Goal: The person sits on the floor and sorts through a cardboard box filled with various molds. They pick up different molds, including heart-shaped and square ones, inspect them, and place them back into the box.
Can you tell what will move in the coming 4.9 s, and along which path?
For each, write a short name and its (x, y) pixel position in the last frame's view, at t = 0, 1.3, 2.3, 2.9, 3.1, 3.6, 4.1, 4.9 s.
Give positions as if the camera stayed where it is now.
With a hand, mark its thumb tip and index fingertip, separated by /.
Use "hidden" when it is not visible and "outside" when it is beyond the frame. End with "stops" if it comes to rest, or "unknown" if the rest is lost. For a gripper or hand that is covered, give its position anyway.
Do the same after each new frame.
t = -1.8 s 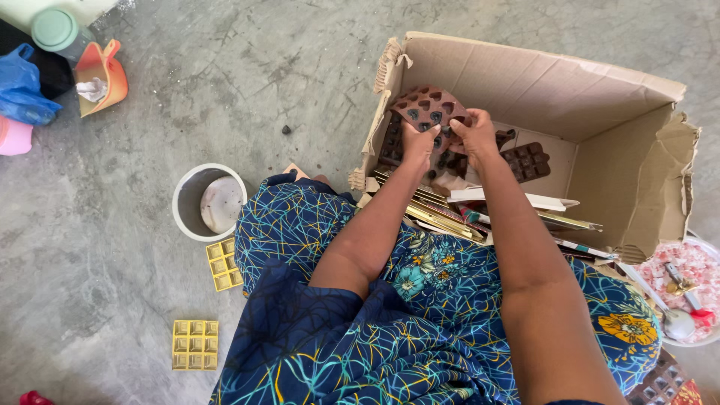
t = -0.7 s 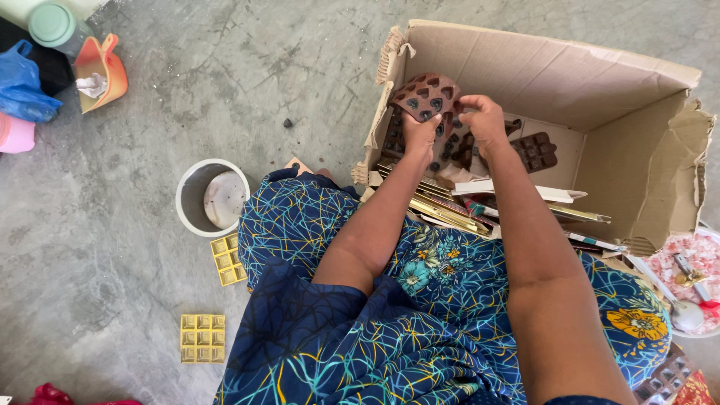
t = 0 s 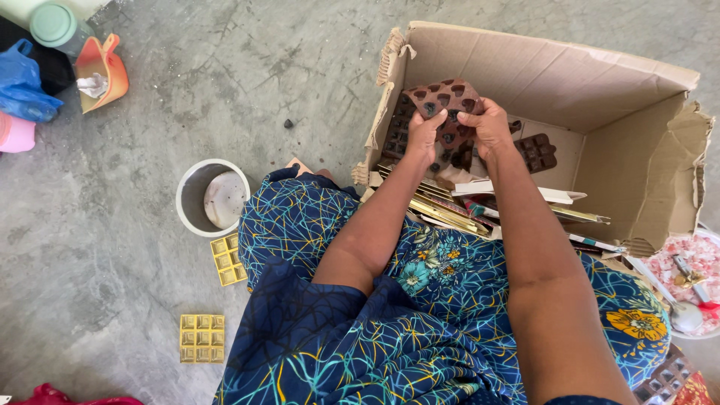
brown heart-cavity silicone mold: (444, 105) (437, 102) (454, 108) (460, 104) (459, 103) (459, 104) (456, 107) (462, 109)
left hand: (445, 111)/(439, 102) (450, 120)/(438, 106) (444, 118)/(447, 110) (447, 118)/(446, 117) (450, 120)/(445, 122) (449, 120)/(444, 123) (448, 117)/(443, 121) (439, 108)/(439, 107)
right hand: (459, 114)/(464, 101) (473, 101)/(464, 101) (456, 115)/(468, 99) (463, 114)/(473, 102) (465, 116)/(474, 101) (465, 116)/(473, 102) (460, 117)/(468, 107) (461, 122)/(469, 103)

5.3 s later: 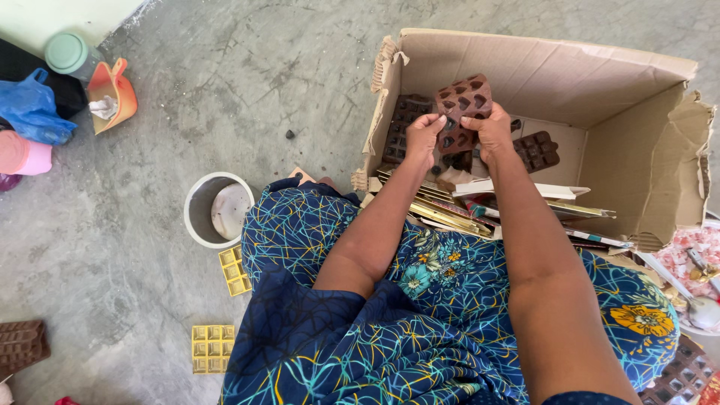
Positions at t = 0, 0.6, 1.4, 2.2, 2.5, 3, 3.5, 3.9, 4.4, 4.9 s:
brown heart-cavity silicone mold: (461, 110) (458, 111) (453, 118) (452, 124) (469, 117) (466, 117) (461, 118) (458, 118) (458, 123) (456, 132)
right hand: (462, 120)/(470, 103) (460, 122)/(469, 106) (457, 128)/(462, 115) (456, 125)/(456, 117) (473, 112)/(477, 106) (472, 115)/(476, 107) (465, 115)/(471, 108) (464, 118)/(466, 112) (462, 120)/(466, 119) (468, 125)/(464, 125)

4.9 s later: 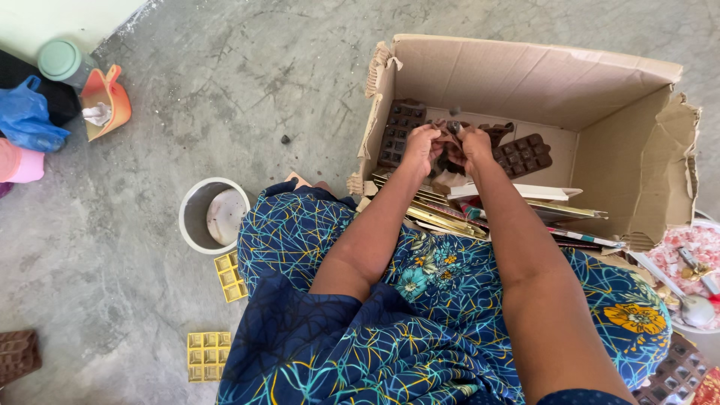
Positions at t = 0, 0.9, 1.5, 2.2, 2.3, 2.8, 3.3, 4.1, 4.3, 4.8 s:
brown heart-cavity silicone mold: (448, 137) (452, 121) (446, 127) (445, 123) (449, 122) (446, 123) (447, 122) (441, 122) stops
left hand: (438, 131)/(439, 127) (440, 128)/(430, 114) (432, 133)/(419, 122) (434, 131)/(431, 123) (435, 133)/(434, 123) (430, 135)/(424, 132) (434, 128)/(433, 123) (434, 123)/(429, 112) (433, 121)/(430, 109) (431, 119)/(429, 105)
right hand: (459, 130)/(456, 130) (467, 122)/(472, 106) (459, 132)/(479, 96) (460, 130)/(464, 98) (463, 129)/(468, 98) (463, 129)/(472, 102) (467, 127)/(475, 101) (465, 139)/(462, 110) stops

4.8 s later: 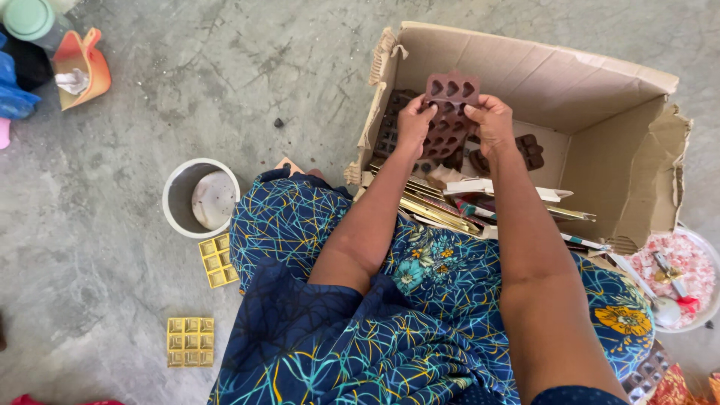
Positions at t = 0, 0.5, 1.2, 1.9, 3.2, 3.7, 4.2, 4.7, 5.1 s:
brown heart-cavity silicone mold: (448, 113) (439, 132) (396, 124) (399, 119) stops
brown square-cavity silicone mold: hidden hidden (484, 136) (476, 131) (477, 143) (466, 143) (460, 142) (451, 133) (447, 137)
left hand: (436, 106)/(435, 92) (427, 116)/(424, 106) (427, 113)/(421, 106) (454, 140)/(447, 113) (472, 111)/(474, 113) (465, 113)/(468, 107) (462, 122)/(461, 120) (448, 112)/(446, 115) (448, 115)/(447, 119)
right hand: (466, 107)/(468, 100) (455, 121)/(459, 118) (451, 166)/(449, 161) (501, 120)/(499, 117) (504, 142)/(503, 123) (484, 132)/(481, 125) (475, 135)/(476, 127) (472, 121)/(480, 112) (453, 121)/(462, 112)

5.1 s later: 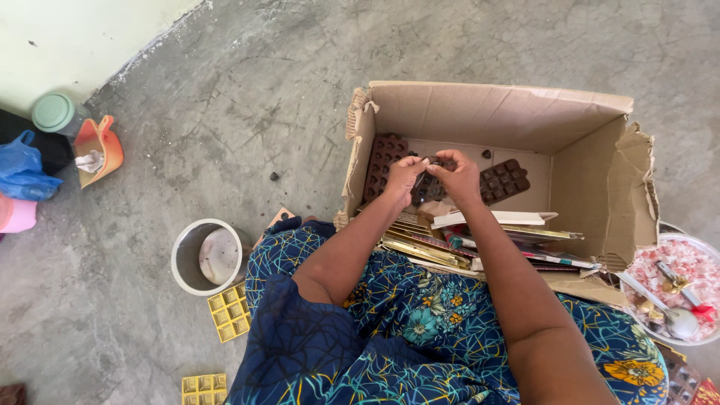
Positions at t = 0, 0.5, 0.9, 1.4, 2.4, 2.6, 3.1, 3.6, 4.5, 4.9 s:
brown square-cavity silicone mold: (429, 181) (426, 172) (427, 175) (431, 177) (425, 183) (424, 181) (420, 171) (419, 166) (433, 163) (427, 172)
left hand: (426, 161)/(426, 164) (418, 150)/(416, 156) (417, 149)/(419, 153) (434, 166)/(431, 155) (425, 165)/(420, 159) (424, 163)/(419, 157) (420, 159)/(414, 153) (414, 151)/(406, 145) (425, 157)/(426, 156) (422, 158)/(424, 158)
right hand: (431, 168)/(438, 158) (453, 165)/(453, 148) (441, 171)/(440, 160) (444, 168)/(441, 161) (428, 170)/(431, 162) (433, 168)/(434, 158) (453, 169)/(458, 153) (440, 169)/(432, 190) (443, 163)/(444, 158) (437, 170)/(452, 160)

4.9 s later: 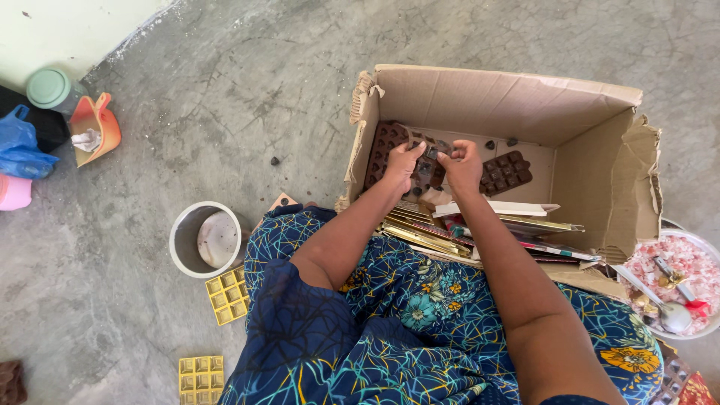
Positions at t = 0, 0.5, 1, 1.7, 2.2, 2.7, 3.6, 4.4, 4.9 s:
brown square-cavity silicone mold: (429, 158) (424, 147) (426, 146) (425, 148) (423, 148) (423, 145) (419, 144) (423, 149) (424, 151)
left hand: (424, 143)/(426, 143) (430, 146)/(431, 148) (421, 136)/(423, 137) (429, 146)/(421, 139) (423, 147)/(417, 140) (423, 144)/(416, 135) (422, 143)/(412, 135) (430, 153)/(418, 140) (429, 155)/(416, 144)
right hand: (439, 156)/(454, 146) (437, 151)/(439, 145) (451, 147)/(452, 142) (441, 154)/(441, 153) (436, 157)/(436, 154) (429, 152)/(445, 139) (451, 144)/(439, 150) (446, 154)/(444, 156) (442, 164)/(439, 158)

